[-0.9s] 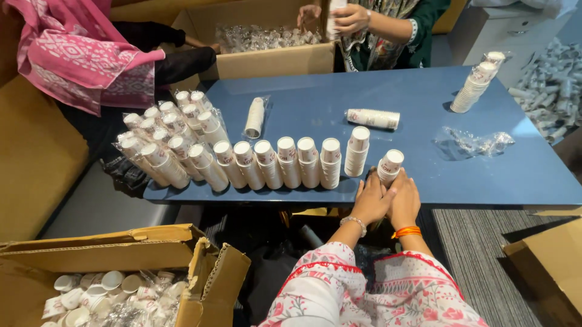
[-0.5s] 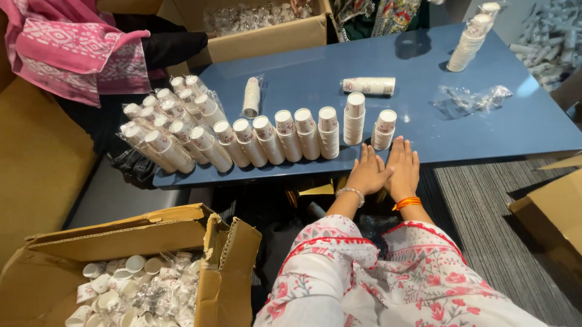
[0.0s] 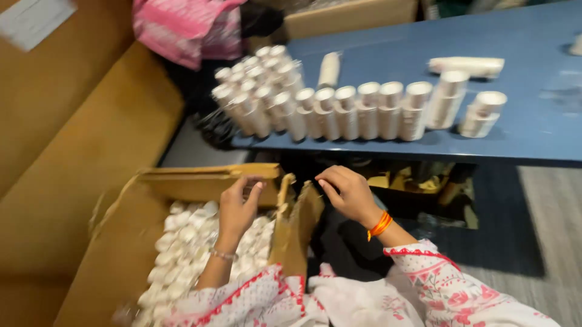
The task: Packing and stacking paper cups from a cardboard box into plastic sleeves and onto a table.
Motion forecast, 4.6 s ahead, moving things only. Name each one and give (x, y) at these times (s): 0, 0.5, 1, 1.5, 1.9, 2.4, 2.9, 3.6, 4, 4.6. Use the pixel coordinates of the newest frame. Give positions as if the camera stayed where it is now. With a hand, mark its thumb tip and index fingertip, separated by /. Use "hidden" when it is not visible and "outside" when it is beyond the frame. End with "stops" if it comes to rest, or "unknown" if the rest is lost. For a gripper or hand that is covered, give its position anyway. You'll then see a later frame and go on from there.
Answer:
short stack of nested white paper cups: hidden hidden hidden hidden hidden (227, 217) (241, 219) (242, 204) (253, 227) (389, 194)
left hand: (262, 185)/(261, 178) (187, 281)/(184, 277) (228, 282)/(221, 268) (219, 238)/(220, 230) (231, 233)/(227, 230) (244, 221)/(226, 203) (247, 239)/(251, 229) (249, 238)/(223, 211) (257, 232)/(237, 193) (391, 208)/(389, 165)
right hand: (322, 182)/(321, 178) (250, 260)/(243, 255) (250, 258)/(244, 251) (249, 255)/(244, 248) (249, 254)/(243, 244) (228, 223)/(222, 208) (238, 222)/(244, 214) (241, 206)/(246, 195) (252, 238)/(241, 209) (392, 209)/(379, 186)

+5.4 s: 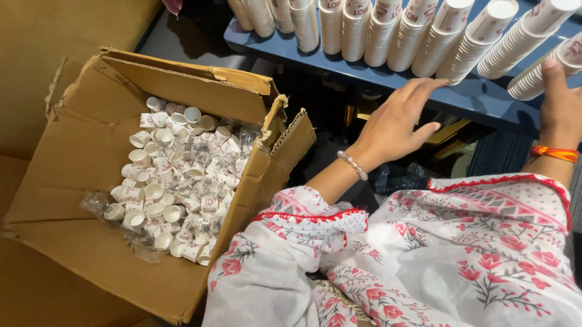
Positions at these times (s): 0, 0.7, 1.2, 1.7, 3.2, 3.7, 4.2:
left hand: (436, 129)/(444, 82) (257, 152)/(253, 126) (198, 149)/(201, 141) (238, 159)/(238, 147) (369, 141)/(381, 133) (375, 160)/(379, 155) (381, 157)/(383, 152)

